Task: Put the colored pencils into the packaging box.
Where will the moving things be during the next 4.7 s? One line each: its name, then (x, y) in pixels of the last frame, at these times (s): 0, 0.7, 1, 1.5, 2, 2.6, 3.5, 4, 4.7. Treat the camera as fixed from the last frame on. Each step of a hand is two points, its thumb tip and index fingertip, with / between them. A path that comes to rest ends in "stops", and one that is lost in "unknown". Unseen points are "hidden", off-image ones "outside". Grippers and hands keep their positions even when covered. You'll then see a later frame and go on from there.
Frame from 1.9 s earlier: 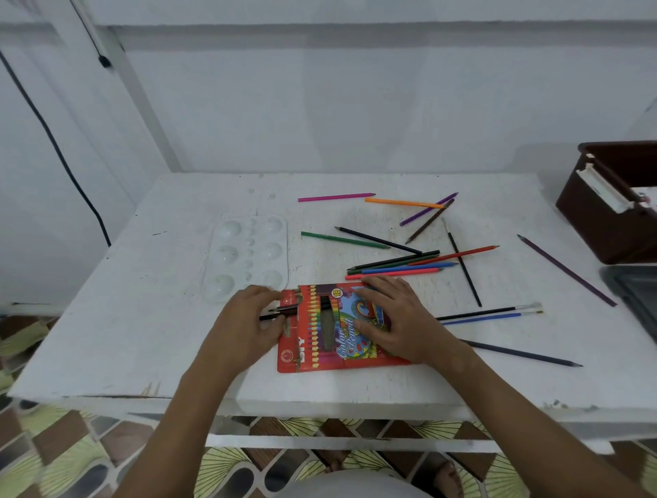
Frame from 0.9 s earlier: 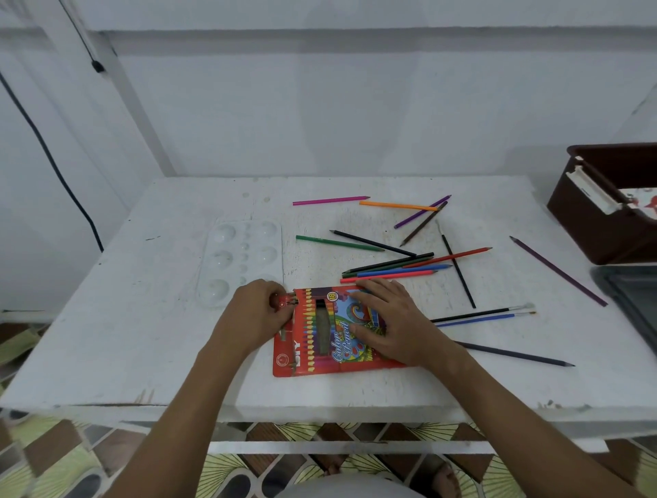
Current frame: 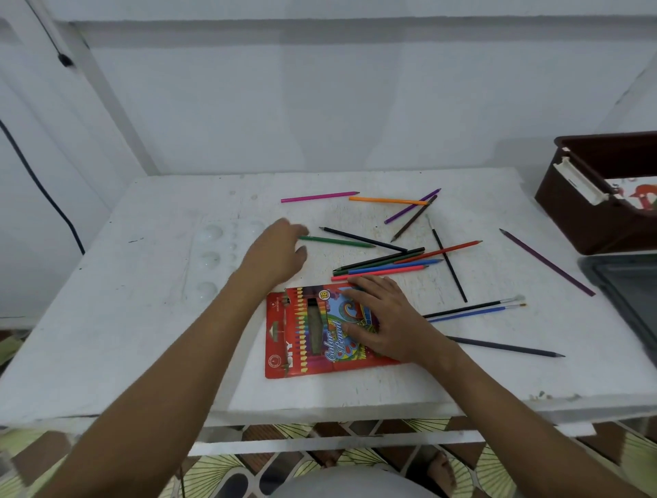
green pencil: (332, 241) (315, 232) (356, 225) (360, 235) (306, 249) (232, 348) (269, 324) (284, 320) (317, 312)
black pencil: (363, 239) (363, 239) (363, 239) (362, 237) (318, 247) (241, 338) (274, 317) (285, 316) (317, 307)
left hand: (304, 243)/(306, 227) (321, 214)/(330, 211) (345, 226)/(343, 220) (344, 233)/(343, 224) (287, 254)/(293, 254) (207, 349)/(217, 361) (266, 324)/(277, 309) (250, 327)/(253, 306) (288, 314)/(286, 303)

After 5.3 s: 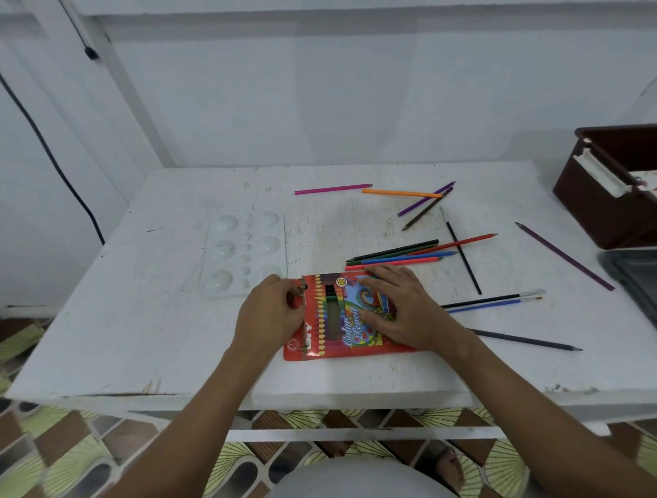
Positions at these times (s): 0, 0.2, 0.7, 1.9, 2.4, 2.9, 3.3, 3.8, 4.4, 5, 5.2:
dark green pencil: (391, 255) (391, 255) (391, 255) (379, 257) (332, 223) (256, 285) (244, 279) (263, 284) (249, 290) (284, 309) (282, 309)
dark brown pencil: (394, 251) (394, 251) (394, 251) (372, 256) (328, 226) (270, 313) (260, 301) (272, 311) (270, 311) (266, 334) (257, 312)
left hand: (314, 297)/(302, 296) (305, 299)/(299, 295) (364, 254)/(366, 244) (399, 249)/(391, 243) (351, 203)/(349, 204) (247, 265)/(244, 259) (226, 261)/(231, 252) (243, 277)/(251, 266) (229, 291)/(210, 271) (232, 298)/(227, 280) (214, 288)/(209, 275)

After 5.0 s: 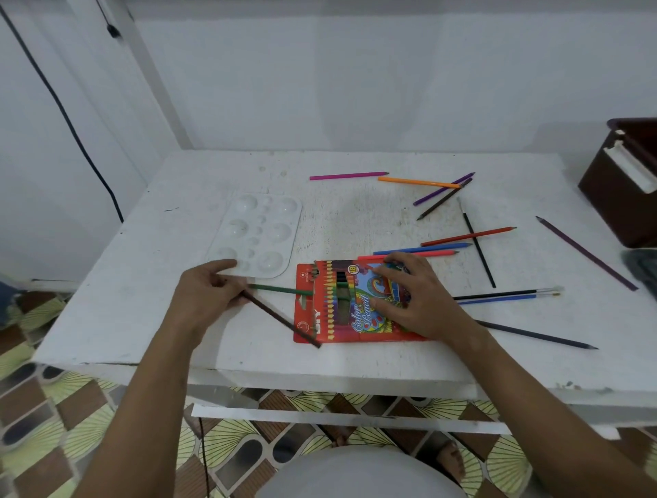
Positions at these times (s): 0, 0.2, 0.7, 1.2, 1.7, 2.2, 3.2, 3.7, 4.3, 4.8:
dark green pencil: (295, 292) (293, 292) (293, 292) (299, 291) (328, 294) (340, 291) (345, 288) (344, 287) (343, 285) hidden
dark brown pencil: (276, 315) (268, 293) (290, 291) (299, 294) (328, 296) (340, 294) (345, 292) (344, 291) (343, 289) hidden
left hand: (245, 279)/(240, 261) (227, 268)/(222, 255) (272, 276)/(264, 274) (271, 293)/(276, 275) (304, 295)/(311, 282) (307, 298)/(298, 279) (323, 295)/(311, 294) (327, 291)/(311, 291) (326, 293)/(326, 280) (361, 201)/(359, 182)

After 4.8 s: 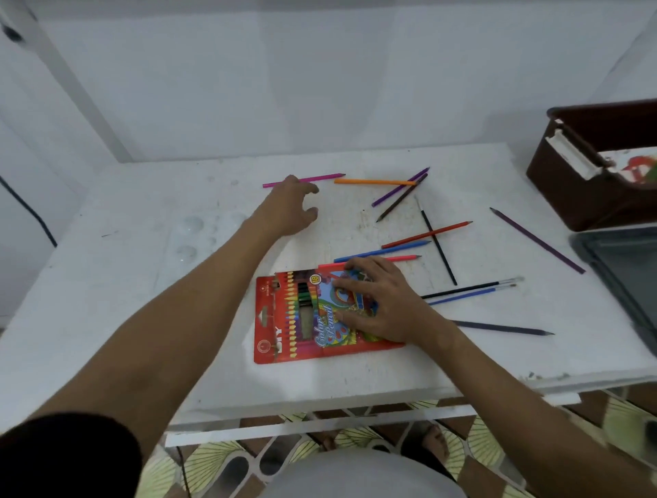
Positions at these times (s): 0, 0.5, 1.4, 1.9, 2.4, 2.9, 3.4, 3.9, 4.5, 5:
magenta pencil: (304, 180) (299, 177) (307, 211) (307, 211) (307, 211) (300, 216) (302, 204) (215, 318) (230, 334) (250, 338)
orange pencil: (375, 182) (372, 183) (277, 157) (280, 206) (290, 224) (292, 230) (303, 200) (225, 302) (255, 314) (267, 320)
left hand: (318, 207)/(315, 187) (341, 183)/(341, 184) (273, 128)/(283, 124) (325, 213)/(330, 201) (253, 195)/(254, 197) (302, 237)/(314, 210) (299, 200)/(304, 200) (206, 284)/(175, 257) (231, 299)/(205, 294) (216, 311)/(214, 314)

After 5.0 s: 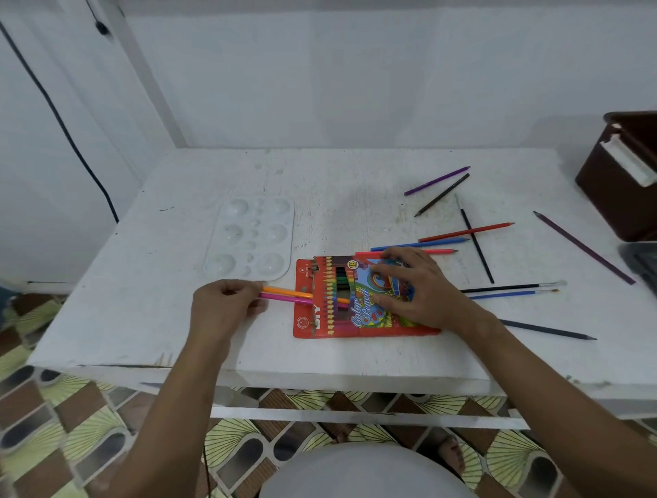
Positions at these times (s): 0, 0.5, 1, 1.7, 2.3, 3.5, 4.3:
magenta pencil: (299, 300) (315, 306) (344, 300) (345, 299) (345, 297) (349, 292) (349, 292)
orange pencil: (306, 296) (328, 302) (343, 294) (344, 294) (345, 292) (348, 288) (348, 288)
left hand: (258, 284)/(256, 287) (284, 311)/(279, 277) (317, 298)/(316, 283) (314, 299)/(308, 281) (320, 300)/(313, 288) (329, 239)/(329, 235) (410, 202)/(406, 202)

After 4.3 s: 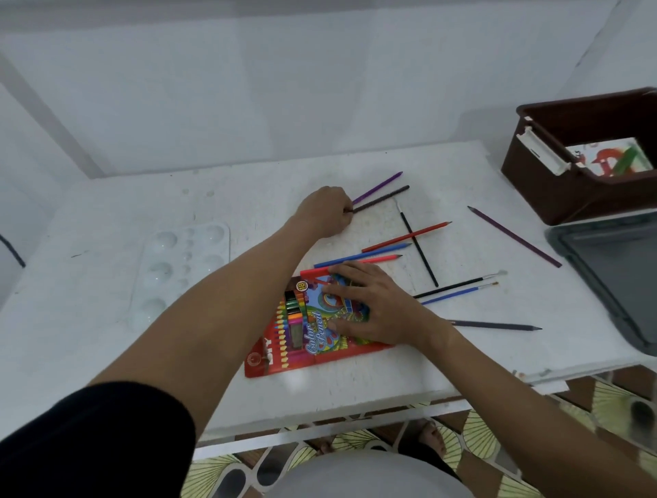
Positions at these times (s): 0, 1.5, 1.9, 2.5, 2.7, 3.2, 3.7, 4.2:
purple pencil: (370, 192) (284, 214) (319, 247) (284, 237) (235, 298) (193, 381) (188, 374) (190, 379)
brown pencil: (376, 201) (318, 250) (321, 249) (288, 239) (235, 302) (193, 386) stops
left hand: (350, 211)/(347, 211) (273, 216)/(271, 216) (322, 250)/(305, 249) (270, 246)/(272, 245) (220, 306)/(225, 311) (176, 383)/(189, 387) (174, 371)/(187, 373) (180, 374)/(193, 376)

